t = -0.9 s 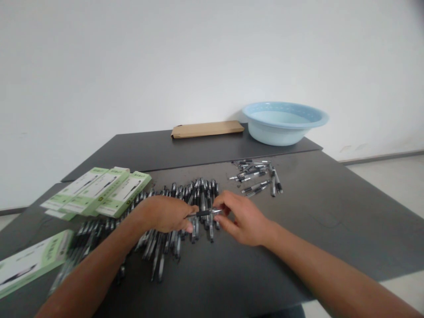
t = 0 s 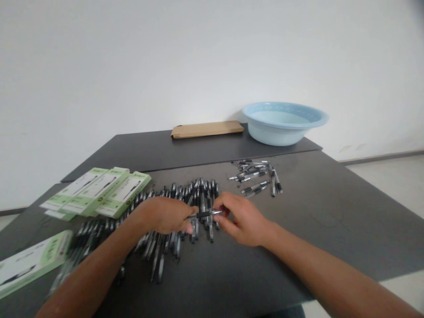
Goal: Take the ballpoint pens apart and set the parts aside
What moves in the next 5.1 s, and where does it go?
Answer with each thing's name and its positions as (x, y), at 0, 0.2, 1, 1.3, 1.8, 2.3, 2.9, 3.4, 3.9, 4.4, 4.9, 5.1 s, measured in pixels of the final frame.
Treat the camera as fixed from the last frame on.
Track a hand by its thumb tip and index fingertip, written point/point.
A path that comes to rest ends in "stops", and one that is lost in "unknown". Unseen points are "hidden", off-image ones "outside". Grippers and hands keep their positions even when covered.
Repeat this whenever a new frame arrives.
black ballpoint pen: (201, 215) (202, 215) (202, 217) (202, 217) (202, 217) (200, 216) (201, 220) (202, 223) (203, 223) (202, 220) (199, 205) (198, 204)
clear pen cap with black clip: hidden hidden hidden hidden hidden hidden hidden (250, 168) (248, 165) (238, 180) (229, 193) (229, 192)
left hand: (190, 230)/(196, 221) (190, 230)/(196, 220) (190, 232)/(196, 222) (191, 231)/(196, 222) (191, 231)/(195, 223) (188, 229)/(193, 221) (187, 232)/(196, 218) (187, 236)/(197, 217) (188, 237)/(198, 219) (188, 232)/(196, 218) (187, 218)/(192, 203) (187, 218)/(193, 202)
right hand: (217, 220)/(216, 215) (218, 219)/(218, 216) (215, 224)/(215, 218) (214, 223)/(214, 220) (214, 223)/(216, 220) (219, 216)/(217, 212) (254, 168)/(249, 162) (252, 171)/(248, 170) (249, 166)/(243, 164) (238, 183)/(237, 179) (231, 198)/(225, 195) (229, 197)/(224, 193)

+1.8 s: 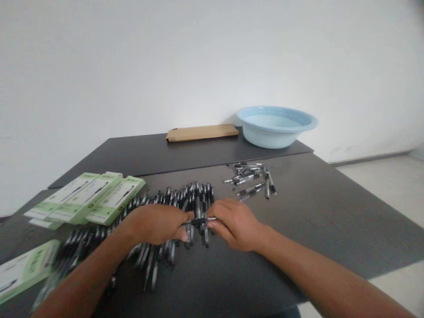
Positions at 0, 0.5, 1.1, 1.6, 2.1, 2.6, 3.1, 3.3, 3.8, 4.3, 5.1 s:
black ballpoint pen: (197, 222) (195, 221) (196, 225) (196, 228) (197, 227) (197, 225) (194, 209) (193, 208) (195, 209) (196, 209) (197, 215)
clear pen cap with black clip: hidden hidden hidden (245, 171) (242, 167) (232, 183) (223, 196) (223, 195) (220, 202) (218, 203) (211, 214)
left hand: (186, 236)/(190, 227) (182, 234)/(187, 226) (181, 238)/(191, 222) (181, 242)/(192, 222) (182, 242)/(193, 223) (182, 238)/(191, 222) (181, 223)/(187, 207) (182, 222)/(188, 206) (184, 225)/(191, 210) (184, 226)/(192, 210) (185, 231)/(192, 217)
right hand: (209, 226)/(211, 224) (214, 219)/(212, 216) (249, 171)/(243, 165) (247, 174)/(243, 172) (244, 169)/(238, 167) (232, 186)/(231, 182) (225, 201)/(220, 198) (224, 200)/(218, 196) (220, 207)/(216, 205) (221, 206)/(218, 204) (209, 219)/(210, 217)

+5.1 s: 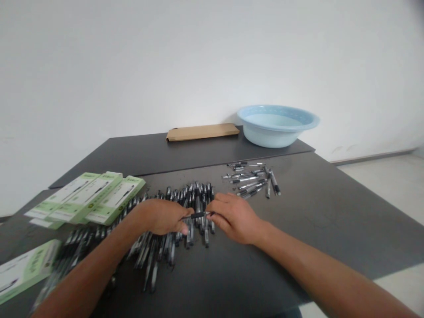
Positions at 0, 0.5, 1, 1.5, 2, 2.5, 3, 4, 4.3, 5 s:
black ballpoint pen: (197, 215) (193, 211) (196, 212) (198, 215) (199, 213) (197, 217) (196, 221) (204, 212) (210, 204) (204, 206)
clear pen cap with black clip: (211, 214) (218, 198) (220, 205) (214, 210) (213, 209) (211, 215) (211, 218) (219, 205) (222, 183) hidden
left hand: (185, 231)/(192, 217) (182, 226)/(189, 208) (184, 229)/(191, 215) (185, 231)/(192, 219) (186, 230)/(193, 214) (181, 230)/(190, 206) (180, 227)/(192, 209) (196, 233)/(199, 225) (189, 233)/(195, 197) (183, 239)/(191, 203)
right hand: (209, 219)/(210, 217) (222, 204)/(218, 200) (219, 212)/(214, 209) (211, 216)/(208, 209) (211, 215)/(208, 212) (208, 221)/(206, 218) (208, 225)/(206, 222) (204, 218)/(198, 212) (218, 183)/(221, 198) (195, 188)/(204, 198)

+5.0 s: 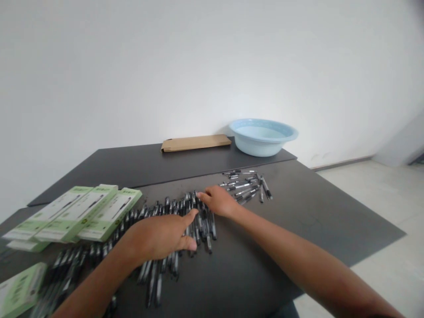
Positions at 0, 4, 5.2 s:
clear pen barrel with black grip: hidden (214, 204) (200, 217)
right hand: (197, 196)/(205, 206) (204, 215)/(204, 210) (260, 177)/(259, 177)

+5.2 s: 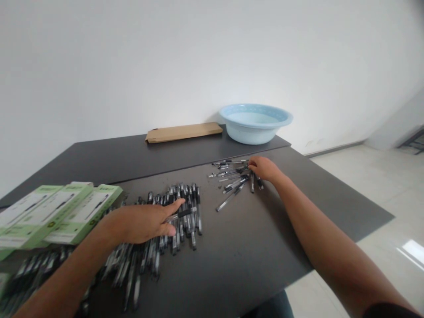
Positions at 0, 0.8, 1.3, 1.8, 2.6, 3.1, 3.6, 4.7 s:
clear pen barrel with black grip: (182, 214) (183, 221) (183, 224) (184, 225) (183, 227) (179, 221) (176, 212) (177, 212)
thin pen ink refill: hidden hidden hidden hidden hidden (230, 154) (224, 174) (211, 190)
left hand: (173, 228)/(180, 199) (172, 233)/(181, 206) (171, 236)/(182, 212) (170, 238)/(182, 216) (169, 240)/(181, 218) (167, 235)/(177, 213) (167, 228)/(174, 207) (169, 229)/(177, 212)
right hand: (251, 166)/(250, 167) (248, 171)/(245, 170) (251, 166)/(247, 165) (246, 166)/(241, 167) (234, 169)/(234, 170) (236, 161)/(232, 156) (217, 181)/(221, 177) (209, 195)/(213, 190)

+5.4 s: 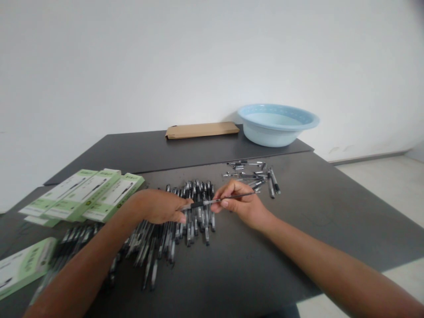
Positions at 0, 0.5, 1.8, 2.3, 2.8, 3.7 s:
clear pen barrel with black grip: (192, 206) (193, 208) (186, 199) (186, 202) (190, 205) (187, 202)
thin pen ink refill: (233, 197) (230, 202) (222, 189) (217, 192) (211, 199) (206, 196)
left hand: (184, 221)/(195, 206) (184, 222)/(193, 205) (179, 213)/(185, 195) (180, 216)/(187, 198) (183, 219)/(190, 203) (180, 216)/(186, 198)
right hand: (224, 205)/(228, 200) (220, 210)/(218, 205) (235, 188)/(235, 187) (235, 192)/(234, 184) (228, 197)/(228, 199) (265, 168)/(263, 169)

